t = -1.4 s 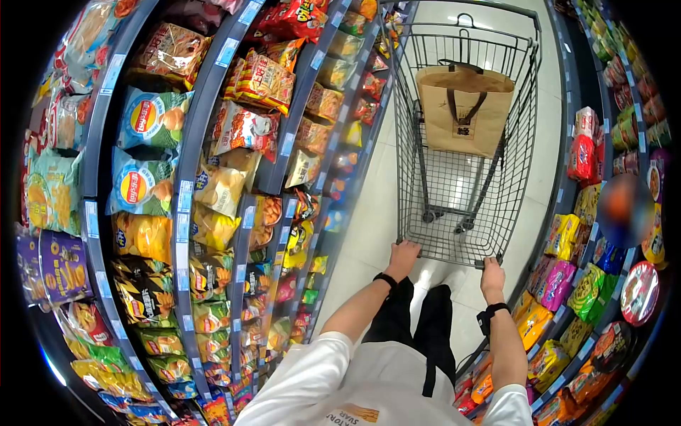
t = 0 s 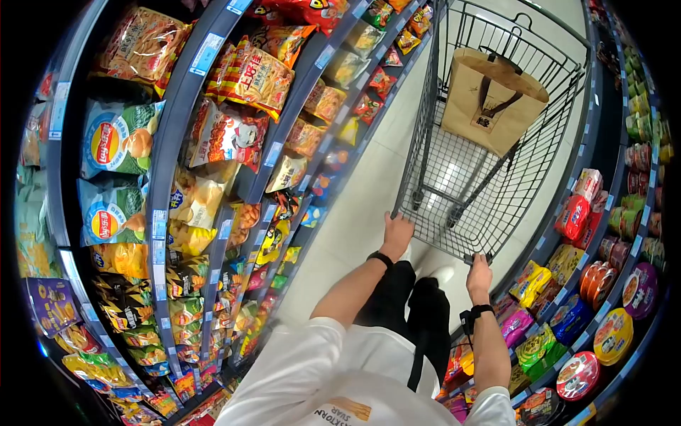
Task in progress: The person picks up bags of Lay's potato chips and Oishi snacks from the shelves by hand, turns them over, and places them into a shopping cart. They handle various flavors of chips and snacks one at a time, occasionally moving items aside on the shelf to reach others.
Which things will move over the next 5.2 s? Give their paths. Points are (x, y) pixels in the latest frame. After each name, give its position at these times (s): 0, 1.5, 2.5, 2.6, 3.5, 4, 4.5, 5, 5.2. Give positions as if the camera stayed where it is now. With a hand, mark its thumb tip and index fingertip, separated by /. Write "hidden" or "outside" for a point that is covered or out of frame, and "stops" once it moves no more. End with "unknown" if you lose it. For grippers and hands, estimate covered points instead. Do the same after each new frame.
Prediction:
wire shopping cart: (484, 144) (497, 67) (504, 35) (506, 33) (516, 20) (510, 13) stops
red potato stick bag: (314, 9) (314, 9) (314, 9) (314, 9) (314, 9) (314, 9) (314, 9) (328, 7) (326, 1)
left hand: (407, 229)/(408, 230) (451, 149)/(452, 149) (492, 107)/(486, 94) (502, 109)/(489, 87) (506, 75)/(499, 66) (409, 78)/(406, 80) (366, 33)/(347, 36) (335, 19)/(311, 24) (338, 16)/(321, 20)
right hand: (477, 264)/(476, 258) (526, 176)/(523, 171) (536, 133)/(535, 130) (537, 130)/(537, 127) (547, 118)/(545, 106) (479, 38)/(474, 37) outside (336, 0)/outside outside

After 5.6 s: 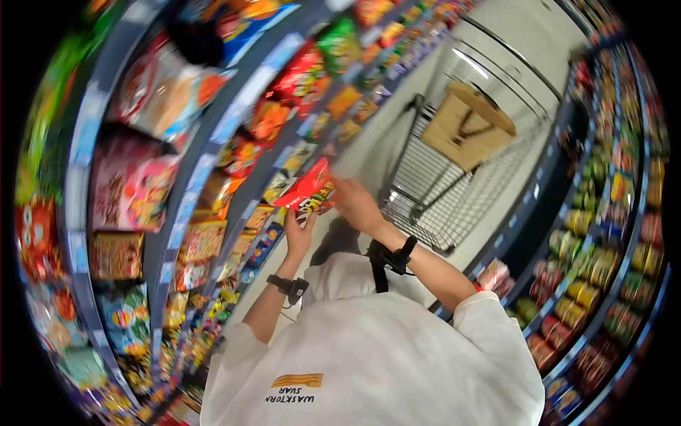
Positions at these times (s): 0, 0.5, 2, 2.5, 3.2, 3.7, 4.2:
red potato stick bag: (309, 192) (427, 190) (404, 194) stops
red potato stick bag: hidden hidden hidden hidden (226, 190) (365, 184) (444, 205)
left hand: (315, 213)/(305, 204) (412, 199)/(407, 189) (237, 186)/(232, 183) (238, 165)/(230, 162) (238, 201)/(229, 198) (351, 191)/(347, 198) (437, 212)/(433, 207)
right hand: (335, 204)/(333, 179) (430, 203)/(435, 204) (256, 172)/(249, 159) (239, 160)/(240, 149) (251, 206)/(238, 179) (387, 204)/(395, 183) (444, 216)/(450, 214)

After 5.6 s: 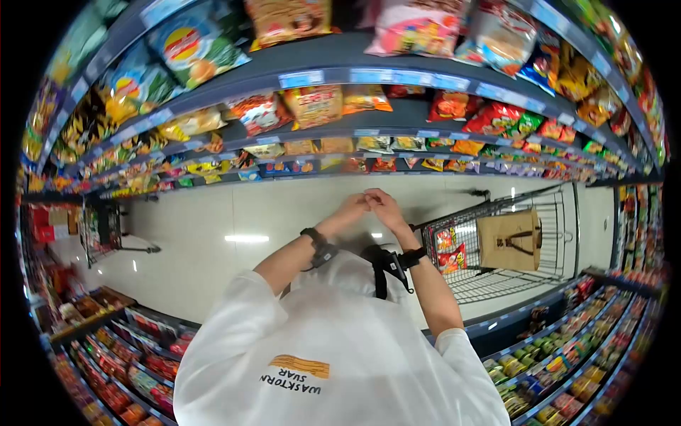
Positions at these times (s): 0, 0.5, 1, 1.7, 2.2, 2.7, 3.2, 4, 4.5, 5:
orange potato stick bag: (366, 100) (366, 100) (379, 106) (379, 110) (379, 113) (384, 156) (427, 238) (469, 272) (467, 274) (460, 273)
left hand: (369, 206)/(375, 202) (349, 169)/(350, 161) (370, 114)/(363, 102) (381, 120)/(363, 106) (382, 144)/(360, 124) (369, 187)/(362, 184) (424, 234)/(427, 240) (469, 275)/(467, 266) (458, 274)/(456, 270) (437, 238)/(435, 234)
right hand: (367, 199)/(366, 193) (362, 163)/(359, 157) (385, 108)/(387, 102) (394, 112)/(391, 108) (405, 122)/(403, 116) (415, 184)/(413, 179) (439, 276)/(441, 269) (468, 281)/(466, 282) (460, 275)/(463, 274) (448, 258)/(449, 254)

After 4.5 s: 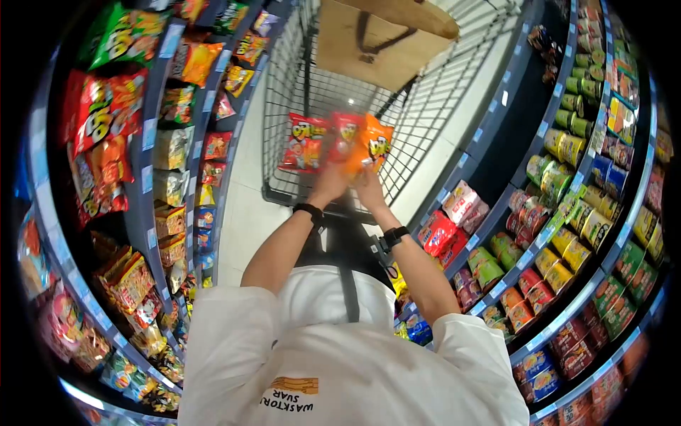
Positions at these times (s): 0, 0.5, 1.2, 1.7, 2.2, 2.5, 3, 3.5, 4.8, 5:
yellow Oishi prawn cracker bag: (128, 280) (128, 280) (128, 280) (128, 280) (138, 288) (142, 290) (185, 319) (285, 286) (328, 114) (328, 113)
left hand: (352, 173)/(351, 165) (252, 232)/(252, 224) (216, 286)/(218, 279) (154, 298)/(149, 306) (141, 303)/(135, 306) (154, 314)/(145, 313) (187, 361)/(164, 347) (259, 333)/(245, 301) (325, 143)/(322, 132) (324, 167)/(321, 154)
right hand: (351, 178)/(360, 162) (308, 194)/(307, 185) (217, 260)/(208, 254) (140, 281)/(130, 270) (134, 299)/(125, 288) (151, 310)/(140, 303) (202, 353)/(183, 340) (283, 328)/(293, 302) (332, 128)/(351, 108) (325, 146)/(331, 124)

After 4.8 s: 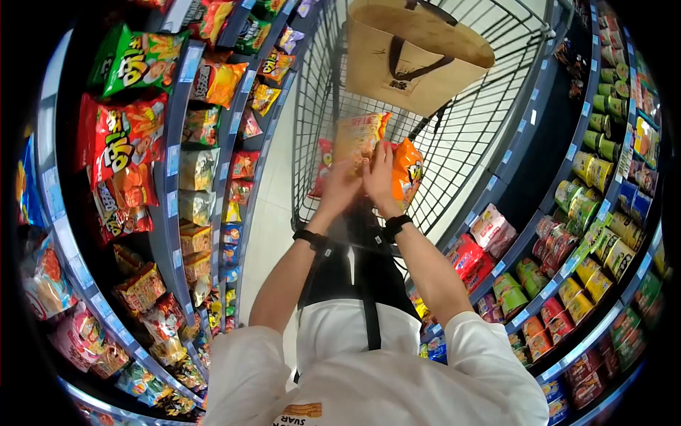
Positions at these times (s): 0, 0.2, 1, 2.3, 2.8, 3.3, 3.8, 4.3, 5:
white and red snack bag: (165, 319) (165, 319) (165, 319) (177, 321) (194, 327) (233, 341) (319, 295) (378, 228) (413, 144)
left hand: (357, 177)/(354, 165) (356, 203)/(354, 189) (250, 334)/(248, 330) (178, 327)/(171, 327) (213, 345)/(202, 344) (245, 372)/(221, 360) (308, 330)/(305, 308) (361, 240)/(364, 227) (406, 169)/(401, 147)
right hand: (365, 161)/(384, 139) (357, 180)/(363, 157) (270, 299)/(264, 295) (176, 334)/(171, 322) (206, 346)/(192, 338) (254, 371)/(244, 346) (337, 341)/(340, 315) (401, 265)/(400, 250) (419, 180)/(433, 168)

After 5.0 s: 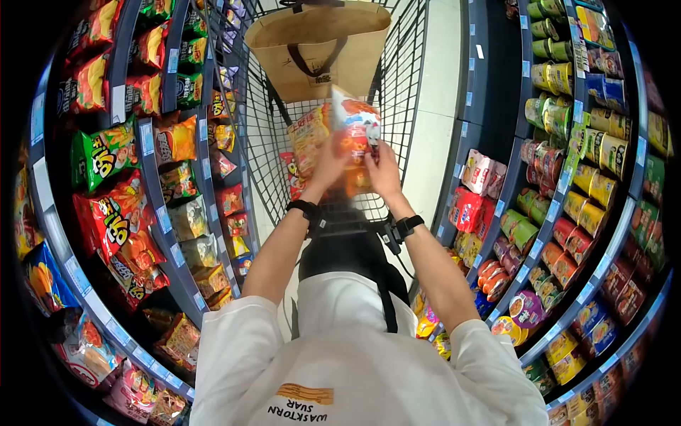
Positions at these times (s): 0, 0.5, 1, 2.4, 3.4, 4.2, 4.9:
yellow Oishi prawn cracker bag: (179, 339) (179, 339) (179, 339) hidden (296, 294) (317, 174) (299, 140)
left hand: (351, 150)/(341, 133) (334, 166)/(328, 162) (306, 283)/(305, 279) (199, 348)/(197, 343) (303, 329)/(284, 320) (302, 192)/(290, 179) (300, 196)/(297, 187)
right hand: (367, 155)/(377, 139) (370, 215)/(369, 199) (350, 262)/(347, 250) (190, 330)/(184, 323) (320, 328)/(319, 314) (319, 203)/(334, 165) (331, 198)/(330, 179)

